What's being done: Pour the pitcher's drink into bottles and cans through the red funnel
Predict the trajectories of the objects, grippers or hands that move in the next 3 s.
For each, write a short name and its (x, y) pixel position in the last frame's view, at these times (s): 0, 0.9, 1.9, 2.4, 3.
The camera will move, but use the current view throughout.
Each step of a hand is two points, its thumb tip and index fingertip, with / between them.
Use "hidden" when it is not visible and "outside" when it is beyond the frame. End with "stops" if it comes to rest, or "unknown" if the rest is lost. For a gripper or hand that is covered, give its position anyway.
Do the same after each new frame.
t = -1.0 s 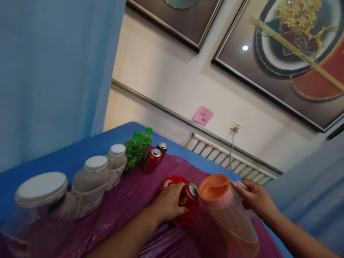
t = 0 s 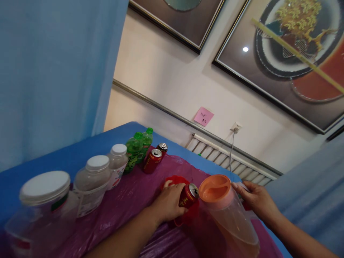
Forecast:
clear pitcher with orange lid: (230, 214) (230, 214) (229, 215) (224, 213) (230, 202)
left hand: (187, 213)/(189, 193) (187, 213)/(190, 193) (187, 213)/(190, 193) (186, 208)/(190, 184) (188, 200)/(189, 178)
right hand: (232, 184)/(242, 197) (232, 184)/(242, 197) (232, 185)/(241, 198) (238, 187)/(247, 202) (255, 199)/(250, 209)

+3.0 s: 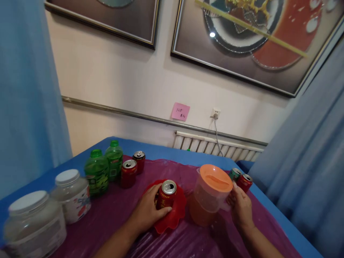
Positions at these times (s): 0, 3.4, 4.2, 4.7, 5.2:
red drink can: (166, 197) (256, 198) stops
red drink can: (128, 173) (128, 173) (128, 173) (131, 169) (141, 177)
left hand: (167, 208)/(167, 184) (152, 181)/(150, 172) (141, 175)/(136, 168) (137, 170)/(134, 161) (150, 177)/(144, 165)
right hand: (233, 185)/(232, 195) outside unknown

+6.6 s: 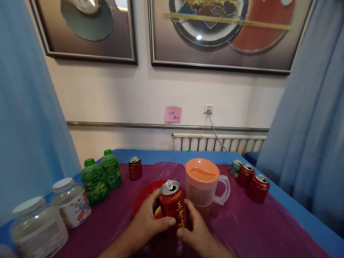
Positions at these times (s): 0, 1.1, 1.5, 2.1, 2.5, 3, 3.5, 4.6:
clear pitcher with orange lid: (202, 188) (202, 188) (200, 191) (193, 199) (193, 196) (190, 195) stops
red drink can: (173, 208) (155, 191) (157, 192) (158, 194) (158, 197) (158, 199) (158, 201) (156, 202)
left hand: (173, 222)/(174, 187) (160, 198)/(158, 180) (160, 199)/(158, 181) (161, 205)/(159, 185) (161, 209)/(160, 189) (161, 213)/(161, 193) (161, 215)/(161, 196) (161, 216)/(160, 198)
right hand: (181, 239)/(174, 205) (183, 252)/(180, 248) (219, 182)/(223, 182) (202, 167)/(215, 179) (192, 163)/(209, 172) (184, 162)/(203, 168) (182, 162)/(200, 167) (181, 161)/(201, 165)

